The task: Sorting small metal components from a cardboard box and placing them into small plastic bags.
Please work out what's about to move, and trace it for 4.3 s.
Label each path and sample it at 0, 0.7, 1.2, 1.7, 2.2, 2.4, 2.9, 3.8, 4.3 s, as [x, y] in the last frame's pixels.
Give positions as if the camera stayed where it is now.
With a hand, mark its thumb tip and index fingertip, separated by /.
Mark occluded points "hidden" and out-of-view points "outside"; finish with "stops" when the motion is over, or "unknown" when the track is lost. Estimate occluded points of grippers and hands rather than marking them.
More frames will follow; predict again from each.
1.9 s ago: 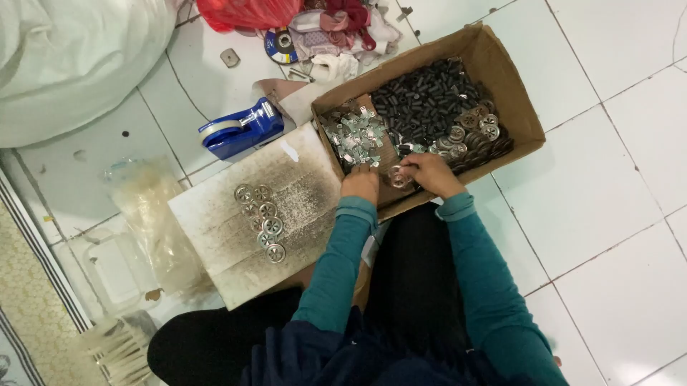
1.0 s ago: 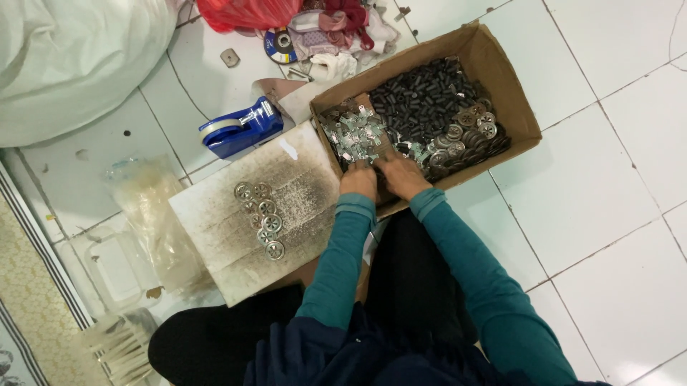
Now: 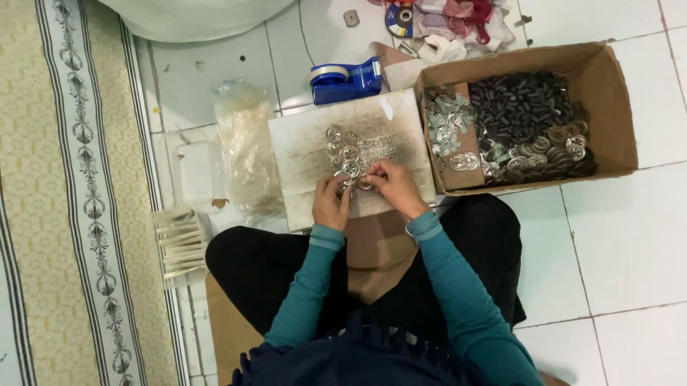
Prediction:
round metal disc: hidden hidden hidden [462, 163] [406, 180] [363, 200] [360, 200] [352, 201] [352, 201]
left hand: [349, 187]/[348, 178] [392, 175]/[395, 166] [443, 174]/[443, 171] [450, 163]/[455, 156] [355, 206]/[356, 201] [351, 208]/[348, 201] [324, 201]/[323, 195] [254, 204]/[257, 205] [257, 203]/[259, 207]
right hand: [369, 181]/[369, 175] [421, 156]/[422, 151] [465, 164]/[463, 154] [473, 158]/[468, 153] [414, 179]/[415, 172] [373, 195]/[372, 189] [332, 186]/[328, 181] [279, 186]/[266, 179] [263, 182]/[261, 180]

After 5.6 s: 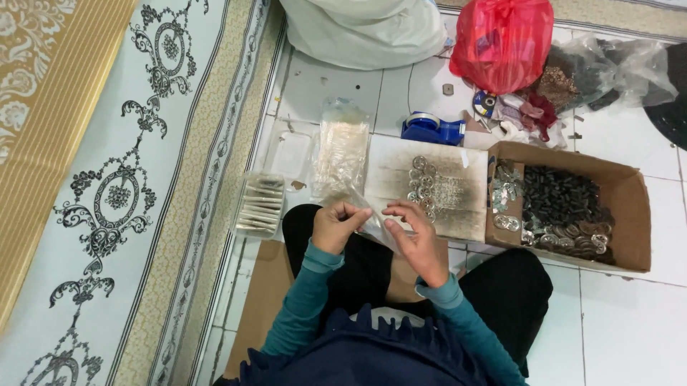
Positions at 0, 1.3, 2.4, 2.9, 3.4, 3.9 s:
small clear plastic bag: [367, 218] [347, 225] [366, 205] [369, 201] [385, 203] [383, 204]
round metal disc: [419, 163] [419, 163] [415, 165] [402, 198] [406, 192] [401, 200]
left hand: [371, 213]/[363, 217] [384, 224]/[370, 199] [367, 197]/[377, 175] [383, 187]/[386, 168] [396, 196]/[403, 179] [384, 200]/[392, 198]
right hand: [386, 219]/[383, 212] [379, 240]/[380, 236] [412, 170]/[420, 162] [401, 203]/[406, 199] [405, 193]/[412, 193] [400, 198]/[403, 191]

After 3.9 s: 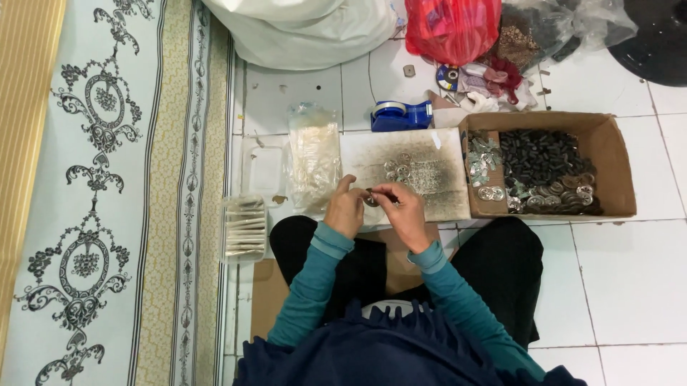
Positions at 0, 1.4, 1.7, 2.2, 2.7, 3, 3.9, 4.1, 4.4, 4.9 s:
small clear plastic bag: [360, 204] [375, 190] [377, 189] [367, 191] [369, 188] [373, 191] [372, 185] [377, 182] [379, 180] [379, 175]
round metal disc: [405, 205] [405, 205] [405, 205] [405, 205] [405, 205] [406, 204] [407, 202] [407, 195] [407, 179] hidden
round metal disc: [404, 160] [390, 184] hidden hidden hidden hidden hidden hidden hidden hidden
round metal disc: [390, 166] [390, 166] [390, 166] [388, 168] [394, 163] [383, 179] hidden hidden hidden hidden
left hand: [359, 199]/[367, 195] [375, 186]/[381, 167] [369, 184]/[375, 162] [360, 191]/[363, 170] [362, 190]/[364, 169] [367, 186]/[369, 167] [361, 187]/[362, 166] [363, 181]/[366, 155] [368, 181]/[371, 157] [365, 176]/[367, 148]
right hand: [371, 196]/[373, 189] [395, 187]/[395, 175] [404, 162]/[402, 153] [385, 169]/[394, 163] [396, 165]/[400, 163] [384, 182]/[388, 175] [407, 206]/[415, 200] [410, 201]/[416, 196] [411, 183]/[419, 178] [420, 168]/[420, 162]

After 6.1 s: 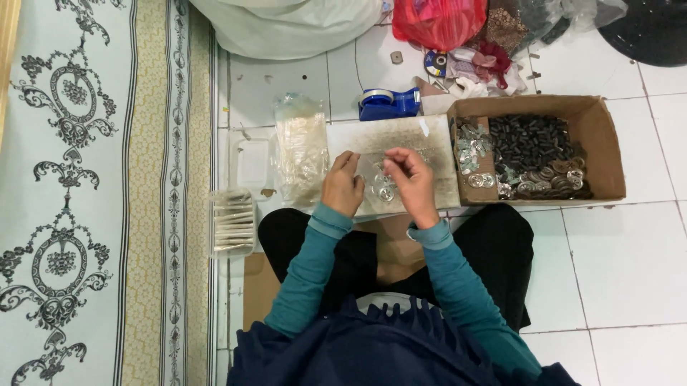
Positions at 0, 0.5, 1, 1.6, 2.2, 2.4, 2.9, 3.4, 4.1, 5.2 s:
round metal disc: hidden [398, 172] [405, 158] hidden hidden hidden hidden hidden hidden hidden
left hand: [358, 178]/[358, 153] [354, 176]/[354, 149] [358, 175]/[359, 147] [353, 173]/[352, 148] [354, 176]/[355, 152] [357, 173]/[358, 146] [353, 173]/[354, 148] [354, 171]/[355, 145] [356, 175]/[356, 150] [362, 165]/[363, 135]
right hand: [385, 162]/[386, 153] [394, 173]/[403, 164] [410, 161]/[414, 157] [398, 148]/[396, 140] [395, 166]/[399, 153] [403, 161]/[405, 155] [387, 151]/[386, 142] [383, 171]/[387, 164] [378, 167]/[387, 163] [394, 166]/[395, 158]

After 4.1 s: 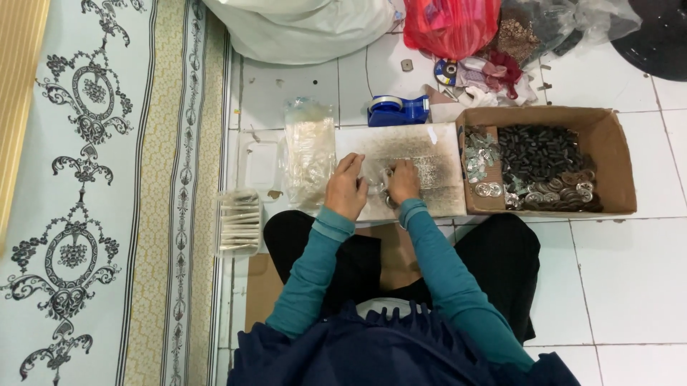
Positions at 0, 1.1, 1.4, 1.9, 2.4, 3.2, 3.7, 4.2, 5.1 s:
small clear plastic bag: [374, 177] [382, 172] [373, 174] [376, 175] [369, 174] [371, 173] [375, 172] [365, 167] [377, 150]
round metal disc: [392, 200] [392, 200] [394, 200] [405, 172] hidden hidden hidden hidden hidden
round metal disc: hidden [389, 188] [389, 188] [389, 188] [389, 188] [389, 191] [402, 167] hidden hidden
left hand: [362, 179]/[363, 154] [369, 169]/[370, 140] [360, 175]/[360, 150] [365, 179]/[364, 152] [353, 175]/[353, 149] [360, 178]/[360, 151] [363, 175]/[362, 150] [352, 171]/[350, 144] [330, 171]/[331, 154]
right hand: [384, 172]/[393, 169] [400, 172]/[401, 164] [389, 207]/[400, 195] [410, 175]/[416, 172] [393, 158]/[393, 150] [384, 192]/[390, 187] [416, 162]/[410, 160] [393, 173]/[385, 146] [387, 144]/[388, 145]

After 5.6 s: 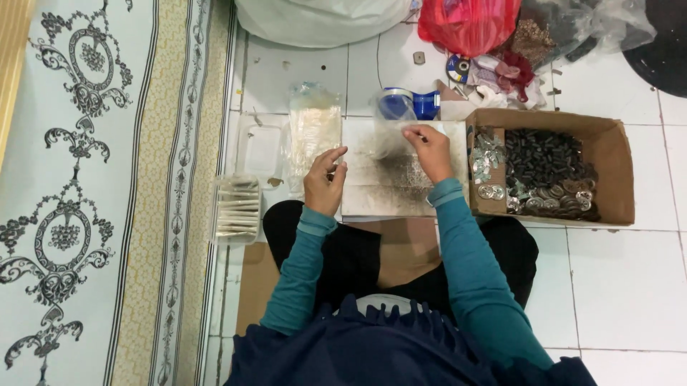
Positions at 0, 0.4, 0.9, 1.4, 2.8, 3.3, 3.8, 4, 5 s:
small clear plastic bag: [391, 134] [400, 198] [396, 203] [395, 204] [396, 200] [395, 198] [389, 183] stops
left hand: [341, 164]/[346, 147] [350, 175]/[355, 163] [392, 199]/[395, 178] [384, 207]/[388, 187] [370, 222]/[389, 199] [379, 216]/[392, 206] [377, 192]/[374, 192] [368, 190]/[365, 181] [395, 215]/[390, 183]
right hand: [404, 134]/[406, 131] [413, 209]/[406, 201] [428, 207]/[413, 191] [409, 187]/[396, 175] [428, 232]/[408, 217] [415, 219]/[400, 205] [408, 190]/[421, 172] [407, 192]/[403, 182] [401, 193]/[393, 181]

